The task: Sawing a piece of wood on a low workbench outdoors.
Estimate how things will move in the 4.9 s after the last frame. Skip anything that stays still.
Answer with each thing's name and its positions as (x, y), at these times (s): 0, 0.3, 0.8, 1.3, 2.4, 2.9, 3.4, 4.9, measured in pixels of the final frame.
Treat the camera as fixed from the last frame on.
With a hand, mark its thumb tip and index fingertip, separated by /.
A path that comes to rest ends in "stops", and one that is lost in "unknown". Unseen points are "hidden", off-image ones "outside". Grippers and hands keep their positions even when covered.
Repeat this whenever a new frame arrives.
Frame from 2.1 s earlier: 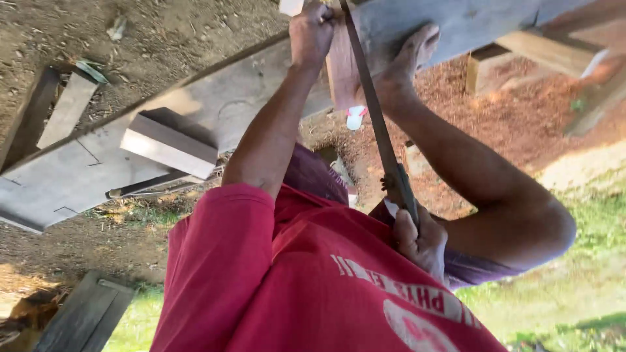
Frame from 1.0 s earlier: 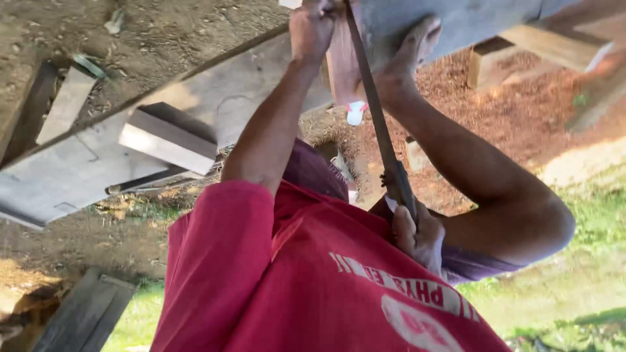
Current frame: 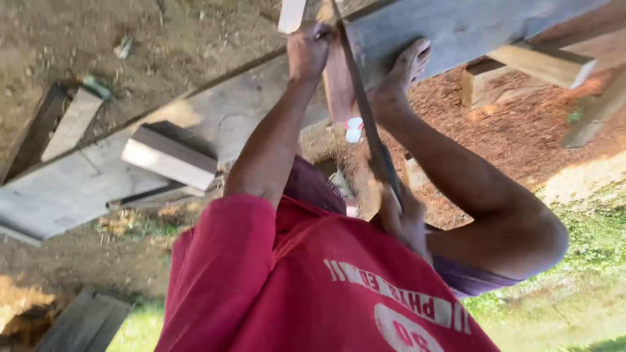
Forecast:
hand saw: (378, 149) (361, 66) (361, 76) (355, 62) (445, 81) (389, 84) (381, 103) (371, 59)
reddish wooden block with saw cuts: (338, 78) (339, 79) (338, 75) (336, 72) (348, 67) (348, 60) stops
left hand: (323, 26)/(328, 21) (324, 28)/(329, 23) (330, 23)/(331, 20) (328, 24)/(329, 22) (356, 78)/(332, 30) (338, 39)/outside (341, 11)/(337, 9) (329, 15)/(324, 22)
right hand: (385, 180)/(382, 174) (361, 95)/(361, 101) (368, 109)/(363, 123) (365, 101)/(360, 116) (468, 145)/(449, 136) (402, 131)/(403, 110) (386, 150)/(387, 135) (369, 111)/(377, 106)

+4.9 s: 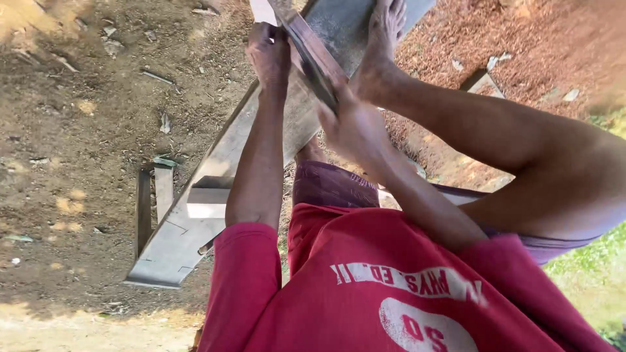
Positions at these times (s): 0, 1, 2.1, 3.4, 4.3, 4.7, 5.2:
hand saw: (307, 65) (392, 58) (325, 59) (377, 149) (306, 66) (313, 80) (320, 89)
reddish wooden block with saw cuts: (318, 51) (307, 68) (322, 56) (335, 58) (318, 64) stops
left hand: (281, 23)/(280, 32) (333, 91)/(284, 59) (288, 36)/(290, 37) (290, 35)/(289, 29) (287, 39)/(289, 42) stops
right hand: (327, 113)/(338, 101) (428, 123)/(418, 114) (358, 93)/(353, 70) (395, 182)/(394, 164) (334, 109)/(339, 98) (340, 119)/(349, 117) (340, 128)/(348, 116)

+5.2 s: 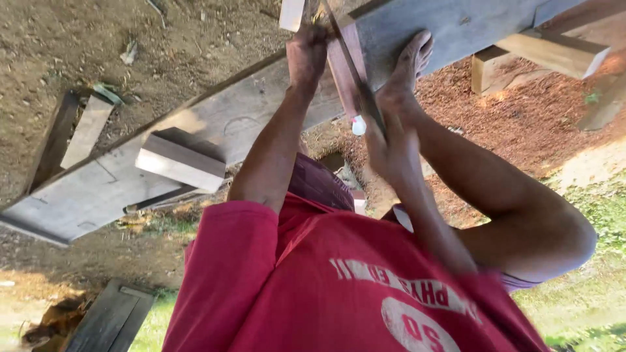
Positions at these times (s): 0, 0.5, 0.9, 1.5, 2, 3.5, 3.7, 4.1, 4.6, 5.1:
hand saw: (364, 90) (364, 85) (397, 179) (372, 134) (384, 148) (394, 182) (361, 90) (388, 167) (391, 178) (389, 176)
left hand: (328, 30)/(325, 37) (319, 33)/(322, 35) (322, 36)/(322, 35) (323, 32)/(321, 31) (324, 36)/(324, 37) (322, 42)/(325, 38) (324, 34)/(325, 34) (325, 31)/(326, 33) (320, 38)/(321, 31) (319, 37)/(320, 35)
right hand: (371, 132)/(375, 125) (388, 130)/(385, 128) (402, 216)/(404, 199) (383, 160)/(380, 149) (393, 179)/(396, 172) (398, 218)/(398, 200) (372, 130)/(376, 142) (394, 200)/(397, 183) (395, 208)/(395, 193) (392, 206)/(390, 194)

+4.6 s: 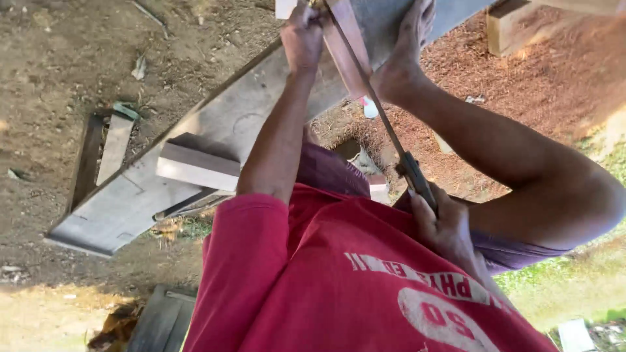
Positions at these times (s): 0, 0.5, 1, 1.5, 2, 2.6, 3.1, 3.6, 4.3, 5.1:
hand saw: (404, 156) (401, 154) (403, 156) (382, 143) (343, 56) (520, 59) (489, 59) (468, 62) (464, 70) (440, 77)
reddish wooden block with saw cuts: (347, 49) (351, 51) (353, 54) (347, 66) (343, 57) (346, 53) (335, 48) (325, 52) (315, 60) (304, 84)
left hand: (317, 22)/(317, 14) (315, 21)/(316, 18) (320, 18)/(320, 14) (312, 29)/(315, 24) (319, 15)/(314, 18) (363, 62)/(335, 14) (354, 92)/(328, 22) (347, 95)/(315, 23) (334, 101)/(296, 43) (251, 47)/(264, 54)
right hand: (411, 187)/(410, 172) (407, 184)/(405, 173) (372, 97)/(372, 89) (401, 183)/(400, 161) (371, 87)/(362, 83) (550, 132)/(529, 120) (520, 141)/(506, 115) (502, 136)/(492, 119) (498, 139)/(491, 118) (485, 137)/(480, 129)

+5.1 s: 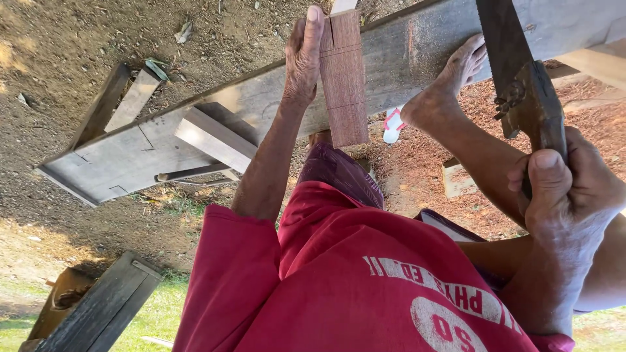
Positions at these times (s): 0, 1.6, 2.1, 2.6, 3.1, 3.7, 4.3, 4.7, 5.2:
hand saw: (516, 76) (603, 56) (607, 108) (610, 140) (489, 62) (461, 63) stops
reddish wooden block with saw cuts: (343, 80) outside outside outside outside outside outside outside hidden
reddish wooden block with pencil lines: (375, 207) (375, 207) (375, 207) (375, 207) (375, 207) (375, 207) (364, 206) (409, 213) (469, 179)
left hand: (315, 20)/(321, 34) outside outside (346, 124)/(346, 109) (289, 165)/(286, 161) (348, 151)/(337, 123) (362, 145)/(356, 118) (380, 170)/(370, 156) (464, 173)/(447, 146)
right hand: (542, 150)/(530, 148) outside/(566, 194) unknown

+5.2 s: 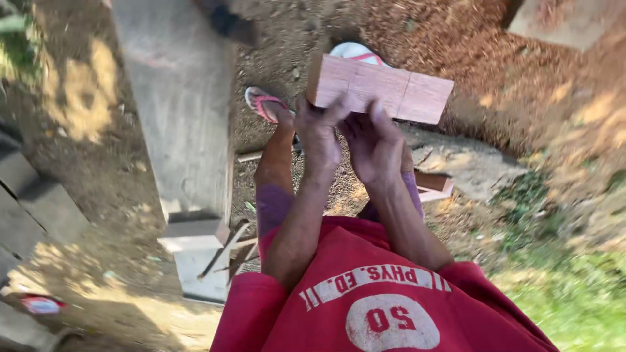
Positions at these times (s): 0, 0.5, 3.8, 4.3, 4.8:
reddish wooden block with pencil lines: (381, 89) (136, 125) (100, 127) (191, 94) (197, 87)
left hand: (343, 100)/(319, 84) (165, 141)/(107, 122) (115, 153)/(83, 123) (177, 95)/(161, 80) (164, 76)/(155, 72)
right hand: (385, 107)/(365, 95) (339, 87)/(349, 84) unknown

